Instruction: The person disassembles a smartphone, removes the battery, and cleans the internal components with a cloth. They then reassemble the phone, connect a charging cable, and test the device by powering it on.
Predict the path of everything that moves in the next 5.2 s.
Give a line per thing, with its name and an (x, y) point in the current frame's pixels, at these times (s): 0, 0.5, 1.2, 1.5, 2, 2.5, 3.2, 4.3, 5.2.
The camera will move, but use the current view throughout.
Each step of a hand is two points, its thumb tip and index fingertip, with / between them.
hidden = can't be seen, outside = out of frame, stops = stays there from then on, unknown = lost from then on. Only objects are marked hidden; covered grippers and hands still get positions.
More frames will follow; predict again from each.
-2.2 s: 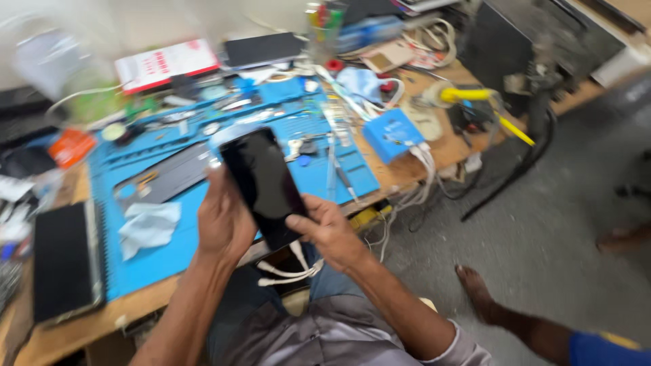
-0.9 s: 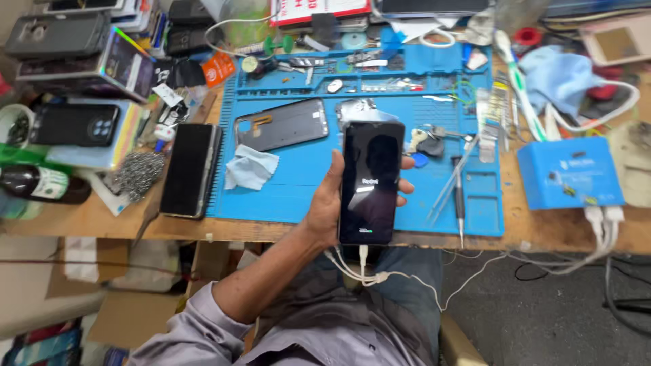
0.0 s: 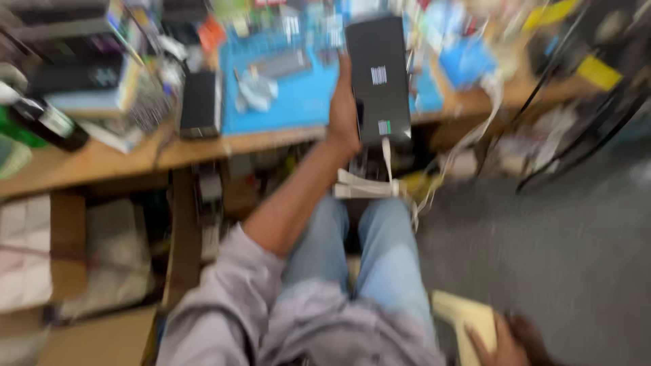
black smartphone: (379, 79) (433, 25) (378, 63) (369, 70) (361, 78) (354, 75) (362, 75) (364, 76) (358, 77)
light blue cleaning cloth: (371, 6) outside (378, 4) (364, 16) (360, 24) (350, 20) hidden (361, 21) (356, 22)
white multi-head charging cable: (395, 188) (423, 162) (384, 148) (382, 151) (379, 156) stops
left hand: (342, 54)/(395, 49) outside (352, 31)/(403, 35) (342, 43)/(385, 39) (337, 49)/(379, 53) (327, 48)/(369, 48) (336, 47)/(372, 44) (336, 49)/(379, 42) (332, 50)/(374, 48)

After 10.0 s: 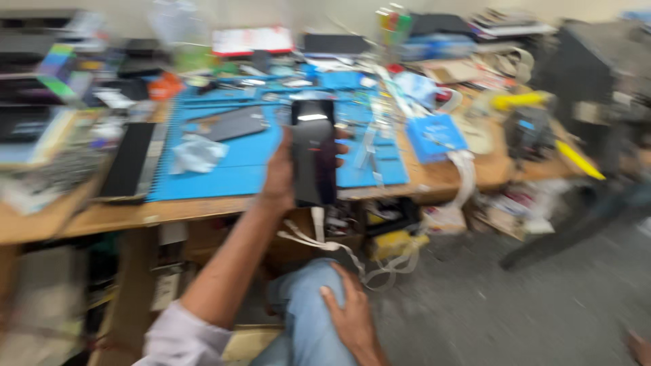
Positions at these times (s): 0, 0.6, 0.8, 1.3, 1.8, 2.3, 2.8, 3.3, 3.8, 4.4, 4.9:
black smartphone: (314, 153) (313, 152) (313, 152) (414, 226) (429, 299) (339, 334) (324, 332) (325, 339) stops
light blue cleaning cloth: (311, 95) (311, 94) (311, 94) (410, 177) (450, 232) (337, 274) (317, 279) (313, 288) (312, 298) (304, 283) (312, 292)
white multi-head charging cable: (330, 246) (322, 246) (322, 246) (372, 326) outside outside outside stops
phone motherboard: hidden hidden hidden hidden (439, 255) (337, 293) (318, 297) (318, 303) (326, 321) stops
left hand: (282, 122)/(337, 125) (282, 121)/(336, 121) (281, 121)/(336, 120) (403, 219)/(411, 179) (408, 286)/(401, 228) (323, 317)/(316, 271) (310, 320)/(301, 281) (301, 317)/(301, 287) (292, 296)/(290, 297) (282, 297)/(282, 290) (298, 305)/(301, 295)
right hand: (324, 287)/(335, 265) (324, 281)/(336, 262) (325, 283)/(336, 261) (398, 306)/(426, 259) (426, 343)/(437, 306) (370, 337)/(378, 298) (334, 304)/(327, 275) (336, 303)/(334, 285) (349, 326)/(345, 317) (349, 333)/(344, 323) (349, 334)/(344, 322)

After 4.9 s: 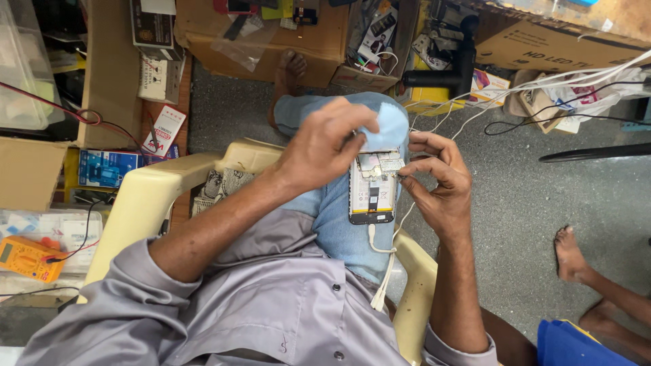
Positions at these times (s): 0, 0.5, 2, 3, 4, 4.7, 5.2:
black smartphone: (373, 181) (374, 177) (372, 173) (371, 175) (361, 169) (489, 159) (483, 130)
light blue cleaning cloth: (386, 127) (375, 130) (368, 121) (366, 121) (361, 118) (527, 109) (537, 35)
white multi-head charging cable: (393, 252) (393, 252) (393, 252) (393, 252) (453, 193) (476, 247) (487, 278)
phone motherboard: (379, 163) (381, 136) (375, 134) (375, 136) (361, 131) (526, 136) hidden
left hand: (361, 136)/(373, 126) (362, 148)/(378, 116) (364, 138)/(364, 118) (361, 137)/(360, 118) (347, 139)/(350, 117) (482, 185)/(485, 114) (451, 77)/(537, 97)
right hand: (397, 180)/(402, 168) (399, 145)/(406, 127) (385, 145)/(399, 117) (399, 186)/(404, 164) (381, 141)/(388, 123) (500, 146)/(510, 137) (520, 203)/(551, 149)

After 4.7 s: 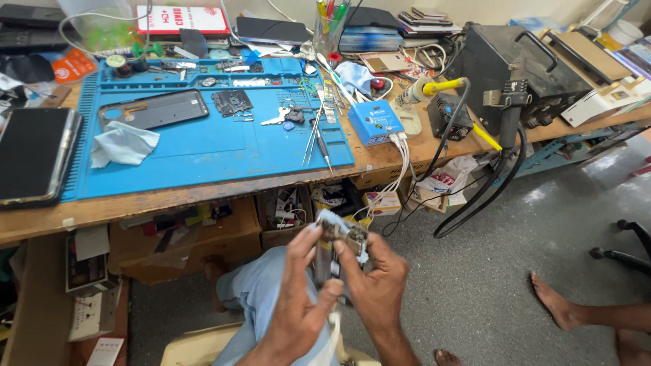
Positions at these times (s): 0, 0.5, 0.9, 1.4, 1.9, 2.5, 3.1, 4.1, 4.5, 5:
black smartphone: (336, 259) (310, 245) (295, 246) (293, 249) (292, 257) (271, 257) (288, 272) (289, 284) (298, 280) (302, 258)
light blue cleaning cloth: (334, 221) (301, 188) (289, 193) (288, 194) (290, 205) (255, 210) (281, 223) (282, 237) (293, 232) (299, 212)
white multi-head charging cable: (334, 330) (330, 346) (309, 341) (306, 341) (301, 348) (309, 338) (310, 346) (311, 356) (314, 355) (307, 342)
left hand: (332, 280)/(311, 234) (268, 225)/(330, 214) (255, 222)/(313, 215) (253, 225)/(310, 217) (251, 232)/(305, 223) (231, 245)/(280, 229) (249, 254)/(300, 241) (269, 247)/(270, 241) (255, 247)/(280, 239) (268, 233)/(319, 228)
right hand: (336, 248)/(341, 239) (348, 282)/(338, 241) (338, 298)/(342, 268) (326, 291)/(343, 252) (333, 272)/(339, 248) (307, 315)/(303, 326) (314, 284)/(315, 260) (301, 296)/(301, 274) (313, 288)/(309, 275) (349, 259)/(340, 258)

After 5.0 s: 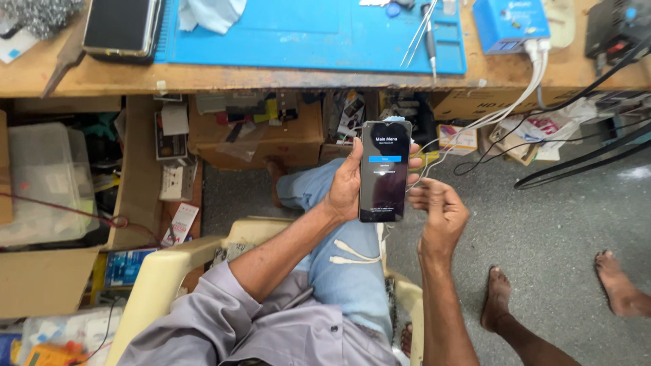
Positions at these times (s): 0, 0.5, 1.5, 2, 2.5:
light blue cleaning cloth: (394, 119) (405, 111) (399, 112) stops
white multi-head charging cable: (380, 251) (384, 238) stops
left hand: (354, 137)/(411, 143) (367, 126)/(415, 133) (362, 128)/(412, 128) (362, 128)/(400, 120) (363, 129)/(390, 109)
right hand: (434, 184)/(421, 181) (453, 185)/(442, 180) (417, 191)/(422, 179) stops

